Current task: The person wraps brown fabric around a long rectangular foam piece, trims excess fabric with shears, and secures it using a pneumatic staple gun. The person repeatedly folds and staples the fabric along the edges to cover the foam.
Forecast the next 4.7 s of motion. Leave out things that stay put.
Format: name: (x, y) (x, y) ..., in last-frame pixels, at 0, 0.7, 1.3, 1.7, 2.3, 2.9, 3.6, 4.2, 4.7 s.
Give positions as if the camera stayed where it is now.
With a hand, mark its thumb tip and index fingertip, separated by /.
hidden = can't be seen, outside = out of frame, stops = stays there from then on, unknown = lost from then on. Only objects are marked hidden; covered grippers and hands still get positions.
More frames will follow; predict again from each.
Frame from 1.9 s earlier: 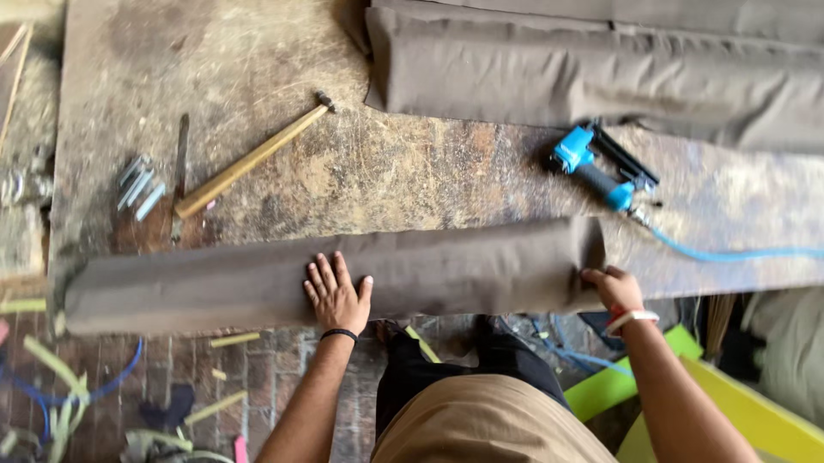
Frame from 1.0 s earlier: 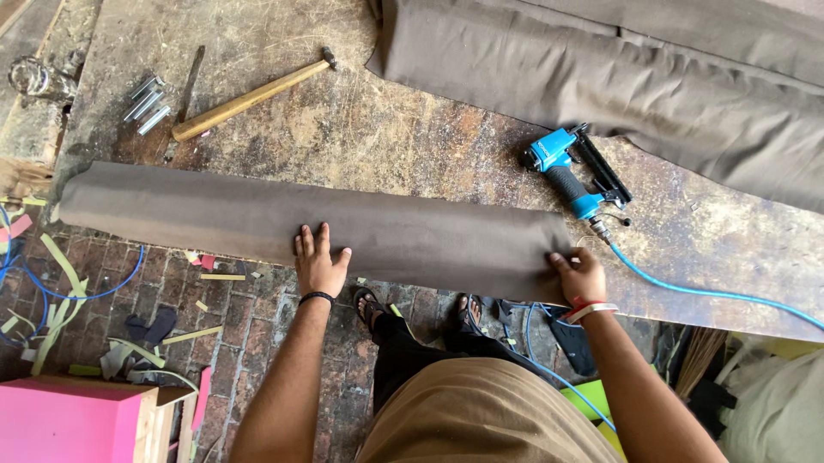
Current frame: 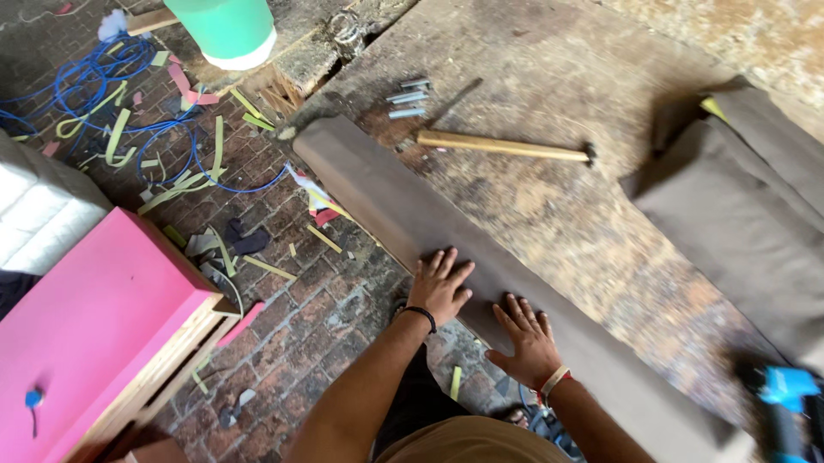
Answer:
long foam-padded board wrapped in brown fabric: (496, 286) (471, 273) (478, 296) (470, 302) (476, 300) (491, 439) (399, 408) (320, 325) (360, 333)
left hand: (470, 291)/(471, 261) (331, 160)/(317, 161) (318, 171)/(312, 164) (448, 316)/(460, 274) (484, 353)/(524, 301) (400, 415)/(407, 348) (393, 409)/(402, 345) (314, 316)/(309, 273) (357, 302)/(350, 261)
right hand: (487, 354)/(494, 301) (424, 295)/(449, 244) (445, 294)/(470, 263) (567, 395)/(622, 401) outside outside (400, 384)/(405, 369) (354, 297)/(341, 290) (470, 344)/(476, 341)

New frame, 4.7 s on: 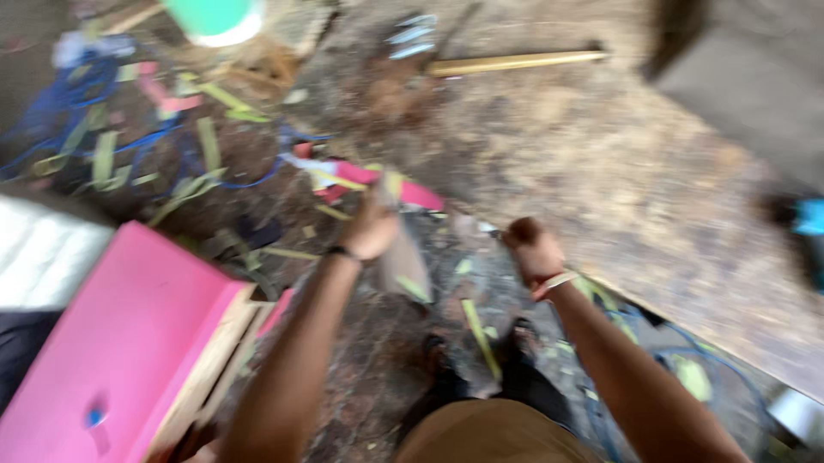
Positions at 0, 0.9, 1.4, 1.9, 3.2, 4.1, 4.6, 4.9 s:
long foam-padded board wrapped in brown fabric: (399, 244) (379, 249) (354, 263) (351, 268) (357, 263) (382, 286) (321, 284) (256, 191)
blue pneumatic staple gun: (809, 231) (689, 217) (390, 229) (370, 228) (468, 215) (591, 206) stops
left hand: (391, 215)/(377, 179) (358, 228)/(334, 194) (339, 241)/(314, 203) (335, 244)/(312, 206) (348, 233)/(330, 199) (390, 277)/(369, 234) (255, 317)/(286, 264) (300, 360)/(262, 334)
right hand: (503, 232)/(509, 232) (659, 241)/(700, 228) (393, 253)/(389, 225) (380, 251)/(382, 234) (477, 236)/(483, 226) (416, 315)/(401, 257) (336, 336)/(331, 261) (224, 254)/(216, 209)

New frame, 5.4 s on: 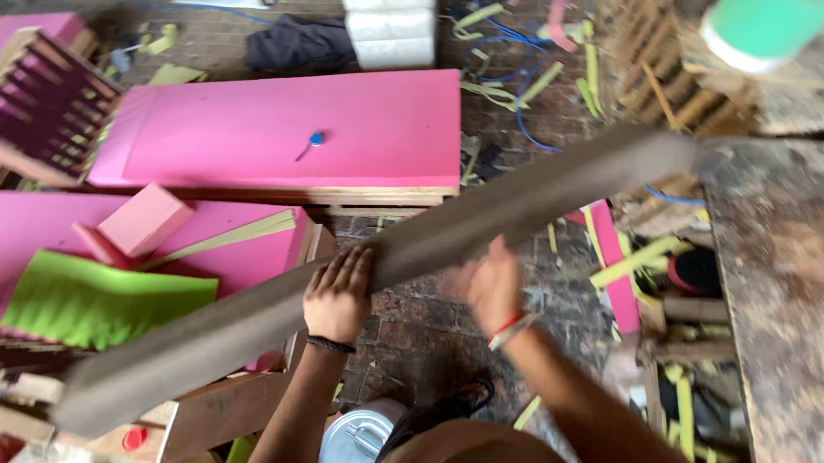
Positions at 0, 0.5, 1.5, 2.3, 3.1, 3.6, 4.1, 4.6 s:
long foam-padded board wrapped in brown fabric: (380, 261) (357, 322) (596, 332) (619, 365) (610, 346) (612, 344) (678, 396) (654, 387)
left hand: (354, 275)/(365, 250) (244, 383)/(249, 335) (594, 325)/(597, 289) (593, 381)/(592, 331) (632, 346)/(624, 328) (657, 342)/(668, 312) (690, 396)/(688, 350) (678, 390)/(697, 340)
right hand: (502, 237)/(458, 236) (458, 273)/(455, 278) (604, 327)/(617, 297) (659, 378)/(649, 361) (682, 362)/(666, 341) (674, 345)/(683, 349) (736, 390)/(715, 372) (677, 380)/(664, 364)

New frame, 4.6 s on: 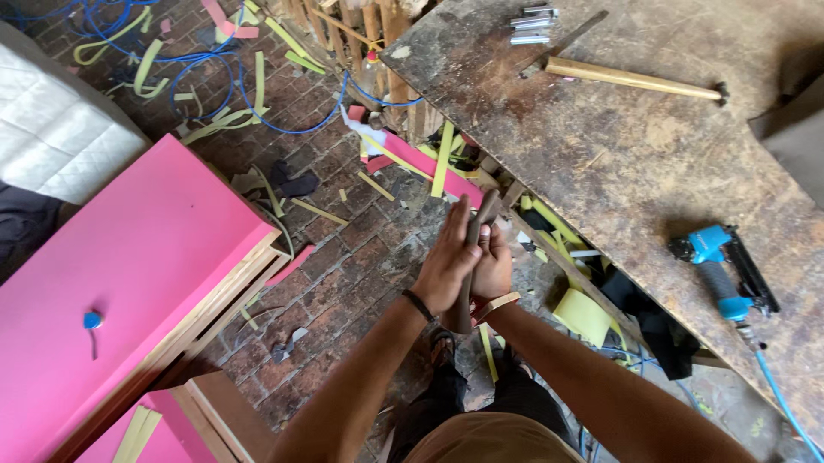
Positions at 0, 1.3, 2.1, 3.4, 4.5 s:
long foam-padded board wrapped in brown fabric: (472, 251) (415, 261) (397, 259) (400, 252) outside
blue pneumatic staple gun: (724, 268) (693, 243) (462, 246) (513, 299) outside
left hand: (475, 245)/(461, 199) (395, 242)/(381, 194) (385, 236)/(367, 190) (394, 238)/(384, 211) (542, 54)/(543, 39)
right hand: (483, 229)/(471, 226) (662, 263)/(718, 239) (440, 248)/(438, 233) (496, 307)/(506, 296) outside

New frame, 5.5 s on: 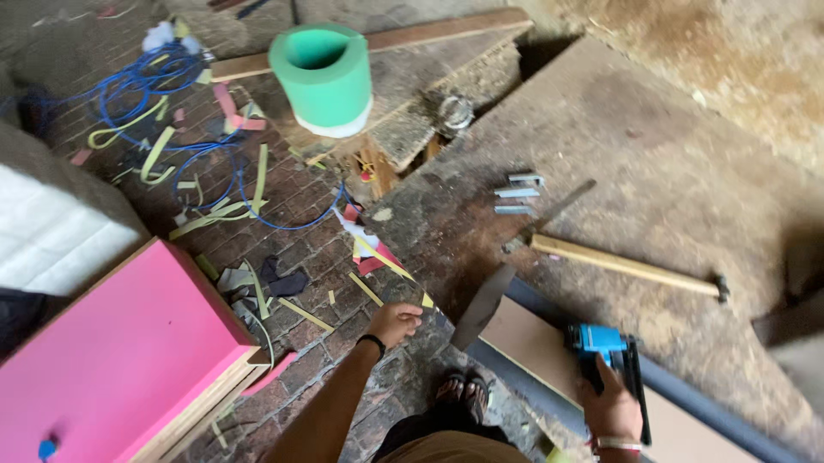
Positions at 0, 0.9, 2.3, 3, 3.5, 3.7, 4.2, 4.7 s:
blue pneumatic staple gun: (608, 358) hidden hidden hidden hidden hidden hidden (625, 426)
large metal shears: hidden outside outside outside outside outside (44, 69) (153, 244)
left hand: (416, 321)/(420, 312) (237, 237)/(242, 233) outside outside outside outside (86, 118)/(103, 119) (200, 278)/(212, 294)
right hand: (579, 380)/(600, 351) (323, 232)/(331, 217) (63, 121)/(65, 120) (32, 104)/(44, 114) (102, 121)/(111, 130) (103, 133)/(113, 141) (167, 169)/(175, 166) (150, 282)/(168, 273)

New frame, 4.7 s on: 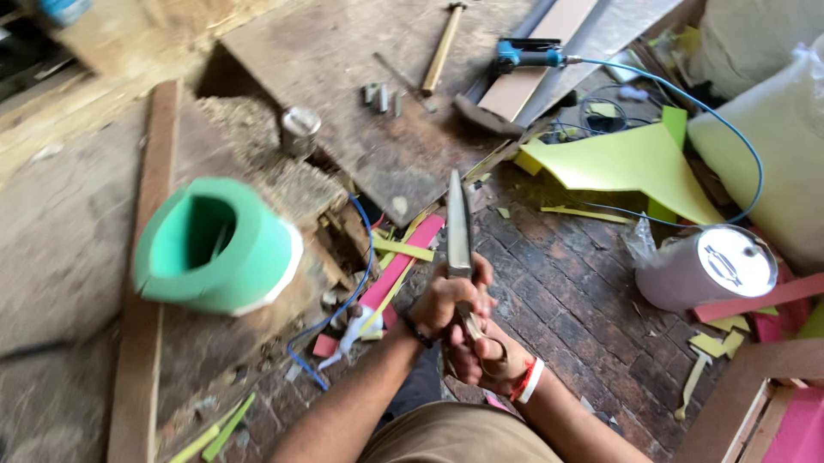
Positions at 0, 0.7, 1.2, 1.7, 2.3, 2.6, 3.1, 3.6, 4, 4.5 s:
long foam-padded board wrapped in brown fabric: (538, 54) (538, 54) outside outside (552, 3) (554, 5) (544, 26) (534, 35) stops
large metal shears: (465, 277) (523, 138) (516, 61) (496, 61) (496, 74) (503, 97) (510, 85) (494, 89) (494, 90) (503, 100)
left hand: (472, 287)/(486, 278) (492, 160)/(496, 169) (509, 102)/(504, 104) (487, 100)/(489, 107) (484, 107)/(481, 109) (467, 109)/(472, 106) (458, 133)/(454, 132) (453, 132)/(450, 133) (448, 133)/(446, 133) (442, 142)/(442, 140)
right hand: (484, 341)/(463, 348) (517, 187)/(524, 200) (525, 112)/(536, 114) (513, 106)/(518, 105) (509, 113)/(515, 100) (523, 127)/(529, 120) (535, 101)/(528, 95) (513, 98)/(511, 91) (515, 101)/(511, 93) (531, 114)/(532, 113)

